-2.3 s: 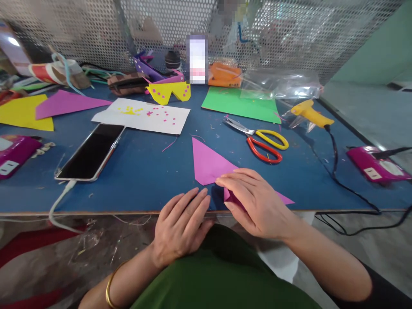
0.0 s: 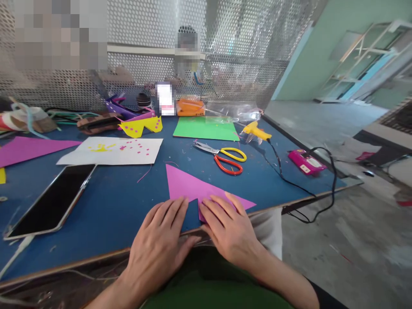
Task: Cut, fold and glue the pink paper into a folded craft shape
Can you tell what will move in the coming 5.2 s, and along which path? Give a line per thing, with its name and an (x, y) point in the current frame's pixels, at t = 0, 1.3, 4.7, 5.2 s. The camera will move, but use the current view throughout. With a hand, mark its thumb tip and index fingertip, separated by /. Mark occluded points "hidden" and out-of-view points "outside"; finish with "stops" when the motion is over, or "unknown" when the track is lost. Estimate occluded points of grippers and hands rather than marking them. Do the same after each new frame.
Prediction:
folded pink paper: (196, 190) (177, 187) (174, 194) (177, 191)
left hand: (197, 231)/(189, 203) (166, 208)/(173, 199) unknown
right hand: (203, 223)/(198, 207) (190, 201)/(187, 198) (168, 231)/(173, 202) (183, 219)/(179, 200)

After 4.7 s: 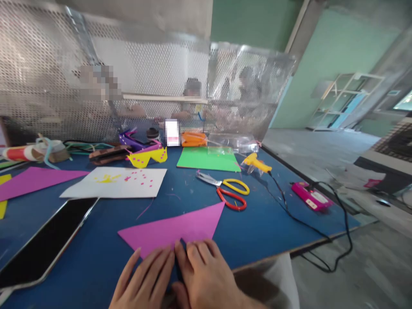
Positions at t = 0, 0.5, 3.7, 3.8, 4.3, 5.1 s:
folded pink paper: (177, 230) (180, 228) (173, 230) (174, 229) (177, 230) (177, 221)
right hand: (168, 281)/(176, 240) (186, 265)/(182, 238) (170, 284)/(167, 248) (173, 284)/(171, 247) (203, 262)/(187, 238) (195, 251)/(185, 235)

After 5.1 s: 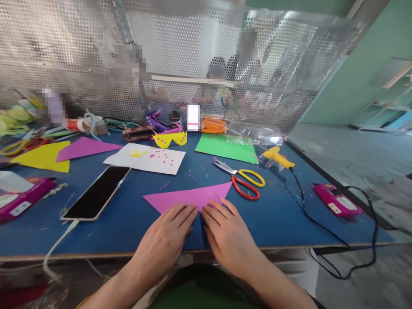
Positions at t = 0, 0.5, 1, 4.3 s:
yellow hot glue gun: (278, 157) (275, 151) (272, 152) (237, 224)
left hand: (188, 227)/(198, 212) (198, 241)/(202, 210) stops
right hand: (206, 225)/(198, 211) (269, 163)/(273, 155) (270, 158)/(275, 152) (233, 224)/(237, 237)

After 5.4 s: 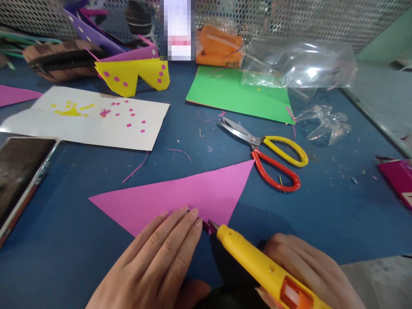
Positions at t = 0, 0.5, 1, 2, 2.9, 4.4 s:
folded pink paper: (180, 197) (180, 197) (180, 198) (183, 203) (181, 208) (174, 209)
yellow hot glue gun: hidden hidden (277, 273) (293, 273) hidden (342, 128)
left hand: (196, 273)/(201, 228) (197, 270)/(201, 226) (198, 272)/(201, 229) (202, 276)/(211, 238) (205, 281)/(216, 241) (206, 276)/(211, 235)

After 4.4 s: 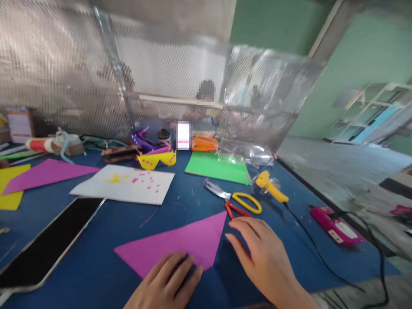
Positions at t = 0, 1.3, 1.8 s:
right hand: (235, 230)/(233, 222) (210, 290)/(204, 270) (207, 294)/(202, 270)

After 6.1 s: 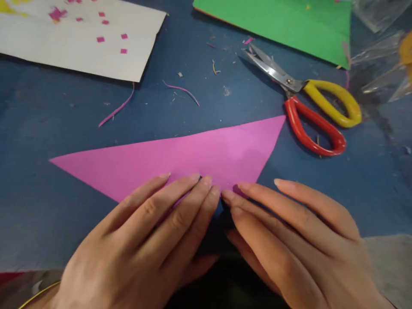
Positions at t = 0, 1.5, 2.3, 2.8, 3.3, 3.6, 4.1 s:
folded pink paper: (180, 163) (174, 170) (170, 170) (177, 161) (172, 166) (176, 167) (179, 167)
left hand: (209, 242)/(219, 197) (219, 254)/(222, 198) (223, 253)/(223, 202) (209, 221)/(215, 191) unknown
right hand: (242, 234)/(228, 226) (220, 278)/(232, 198) (280, 294)/(258, 197) (251, 250)/(217, 198) (232, 247)/(223, 200) (233, 286)/(244, 210) (300, 244)/(288, 228)

